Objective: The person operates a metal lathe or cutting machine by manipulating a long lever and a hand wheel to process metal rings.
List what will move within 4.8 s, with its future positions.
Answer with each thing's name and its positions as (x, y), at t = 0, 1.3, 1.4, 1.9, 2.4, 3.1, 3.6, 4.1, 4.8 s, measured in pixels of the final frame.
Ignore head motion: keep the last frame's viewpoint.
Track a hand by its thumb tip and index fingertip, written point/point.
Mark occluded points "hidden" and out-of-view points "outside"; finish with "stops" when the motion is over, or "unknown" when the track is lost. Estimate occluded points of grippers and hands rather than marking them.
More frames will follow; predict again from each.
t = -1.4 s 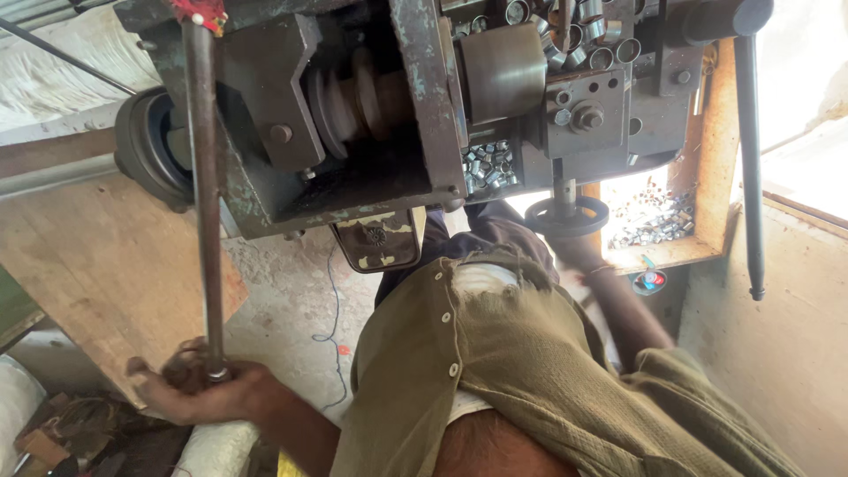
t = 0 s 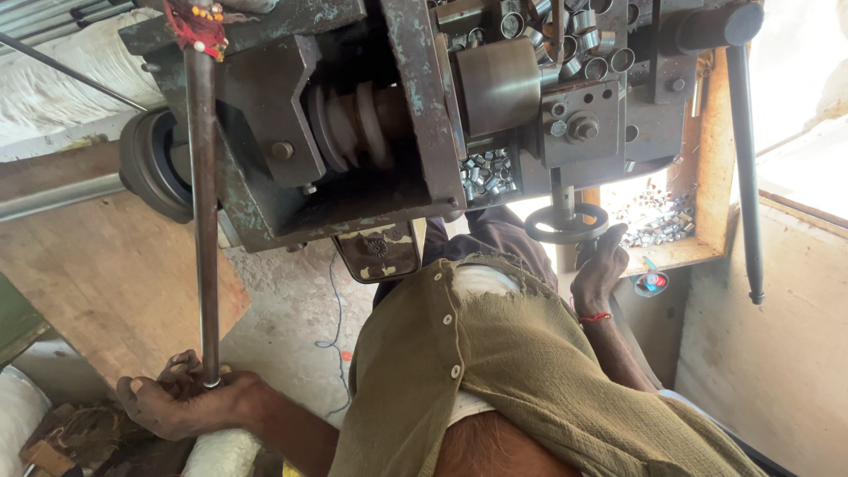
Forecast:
left hand: (137, 384)/(130, 368) (149, 381)/(138, 368) (132, 386)/(139, 365) (137, 386)/(138, 368) (136, 383)/(135, 366) (137, 382)/(138, 364) (156, 401)/(149, 368) (135, 387)/(126, 370) (130, 384)/(126, 366)
right hand: (627, 228)/(584, 249) (538, 231)/(542, 217) (532, 243)/(529, 231) (565, 240)/(552, 254) (622, 227)/(580, 246) (535, 230)/(529, 231) (546, 228)/(551, 226) (586, 232)/(574, 224) (615, 229)/(579, 257)

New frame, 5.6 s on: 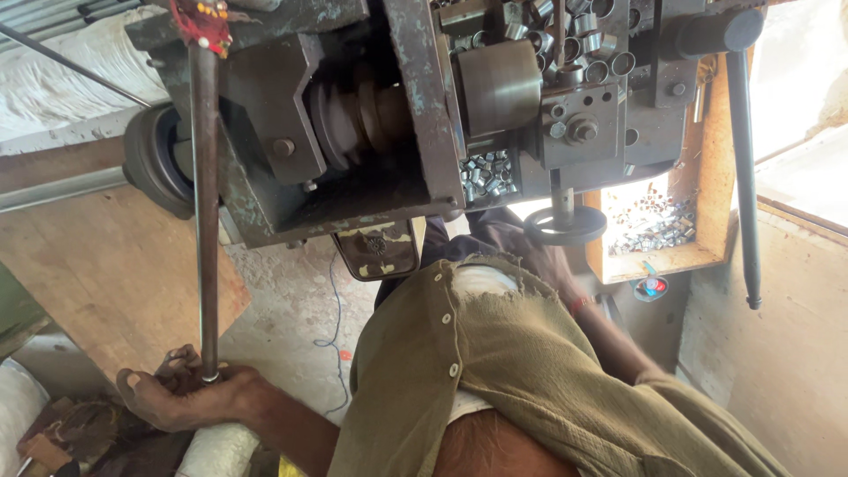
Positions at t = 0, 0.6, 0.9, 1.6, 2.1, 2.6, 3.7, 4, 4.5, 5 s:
right hand: (527, 232)/(524, 237) (559, 231)/(555, 221) (556, 251)/(546, 249) (608, 233)/(572, 259) (625, 227)/(584, 252) (579, 232)/(570, 238) (540, 256)/(543, 250) (603, 237)/(575, 254) (627, 233)/(585, 253) (547, 228)/(548, 228)

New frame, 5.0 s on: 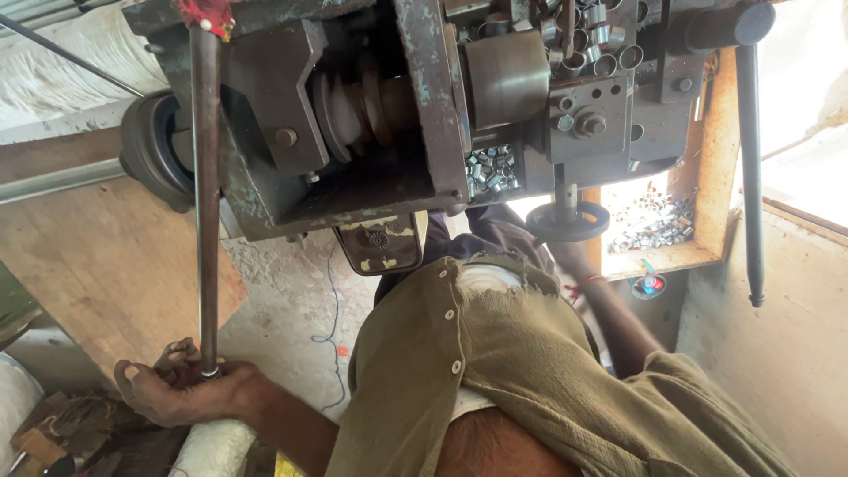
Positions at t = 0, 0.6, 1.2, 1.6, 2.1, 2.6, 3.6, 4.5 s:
right hand: (546, 222)/(547, 223) (559, 221)/(556, 220) (538, 242)/(536, 244) (608, 231)/(572, 246) (630, 227)/(587, 250) (545, 222)/(542, 226) (568, 222)/(562, 214) (623, 229)/(580, 246)

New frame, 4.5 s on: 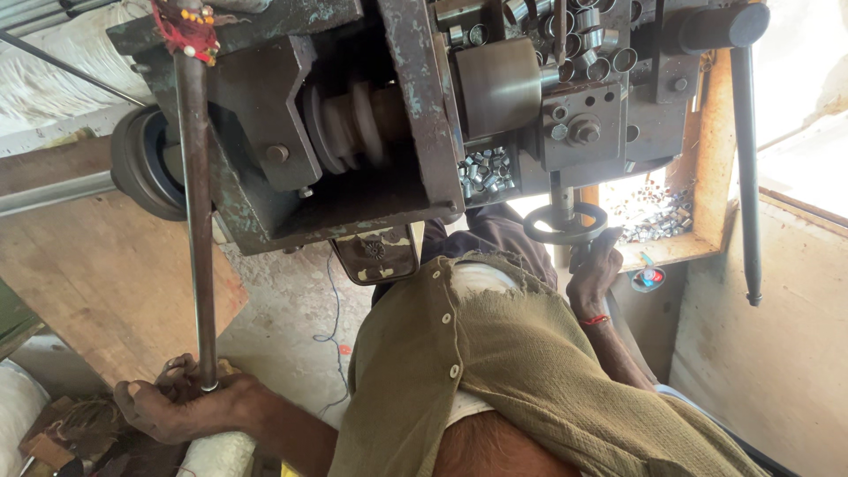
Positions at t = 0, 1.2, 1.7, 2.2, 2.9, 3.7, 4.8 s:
long steel lever with red thread: (197, 199) (199, 192) (197, 199) (199, 202) (199, 200) (175, 194) (223, 181)
left hand: (138, 389)/(134, 370) (144, 397)/(149, 368) (130, 391)/(124, 374) (135, 391)/(126, 374) (141, 390)/(130, 372) (132, 393)/(133, 364) (289, 336)/(272, 307)
right hand: (622, 231)/(578, 248) (556, 227)/(555, 219) (543, 229)/(542, 227) (603, 230)/(572, 248) (613, 225)/(583, 250) (571, 232)/(557, 229) (561, 1)/(605, 5)

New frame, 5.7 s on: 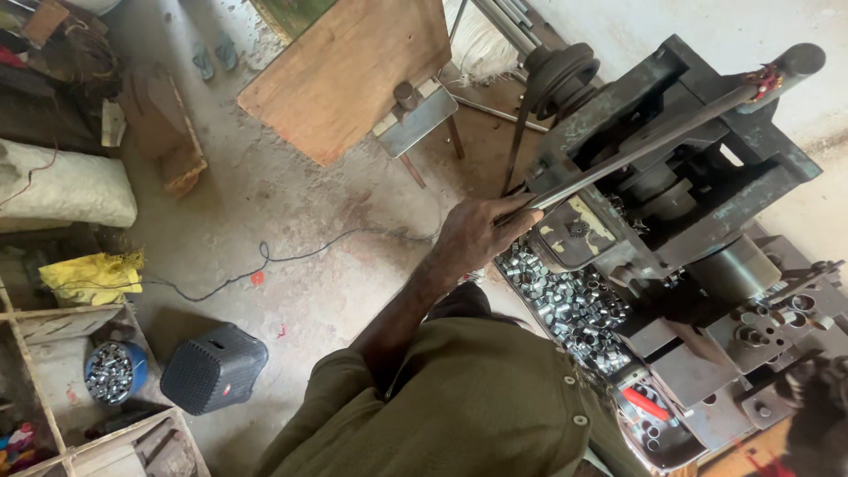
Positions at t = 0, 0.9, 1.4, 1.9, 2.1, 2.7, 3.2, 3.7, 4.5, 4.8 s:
long steel lever with red thread: (649, 146) (587, 112) (618, 107) stops
small shiny metal ring: hidden (692, 315) (725, 368) (707, 361) (703, 349) (698, 352) (732, 349) (714, 333) (721, 353) (728, 356)
left hand: (533, 225)/(543, 209) (500, 203)/(498, 181) (511, 189)/(511, 170) (517, 184)/(516, 168) stops
right hand: (823, 378)/(822, 366) (713, 343)/(688, 330) (728, 374)/(724, 366) (716, 390)/(723, 349) (699, 368)/(726, 344) (697, 368)/(716, 348) (716, 368)/(746, 350) (701, 345)/(778, 335) (731, 379)/(706, 359) (743, 388)/(713, 369)

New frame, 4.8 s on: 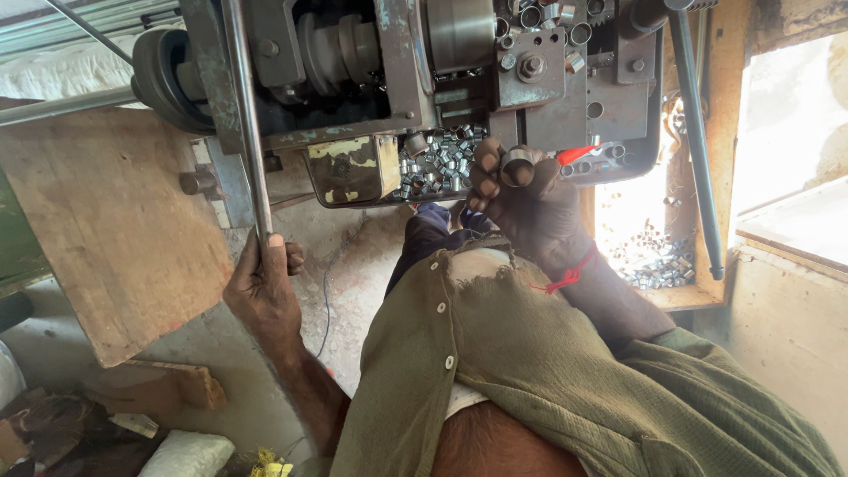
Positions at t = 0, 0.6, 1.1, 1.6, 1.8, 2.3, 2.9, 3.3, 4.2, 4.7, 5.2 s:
long steel lever with red thread: (246, 97) (244, 98) (245, 99) (244, 100) (245, 99) (248, 104) (249, 118) (250, 124) (260, 118) (269, 89) (248, 70)
small shiny metal ring: (517, 167) (525, 176) (519, 177) (508, 184) (504, 190) (506, 177) (461, 184) (453, 184) hidden hidden hidden
left hand: (274, 238)/(268, 222) (272, 238)/(269, 223) (271, 239)/(271, 225) (272, 240)/(268, 224) (274, 240)/(273, 227) (276, 241)/(286, 240) (278, 247)/(281, 241) (279, 248)/(276, 237) (293, 247)/(290, 244) (320, 257)/(291, 233) (304, 255)/(270, 210)
right hand: (550, 178)/(525, 185) (554, 174)/(535, 192) (552, 172)/(531, 190) (533, 193)/(520, 203) (530, 198)/(514, 201) (538, 179)/(515, 191) (475, 202)/(475, 186) (457, 202)/(494, 151) (449, 226)/(453, 209) (462, 202)/(478, 200) (606, 170)/(618, 141)

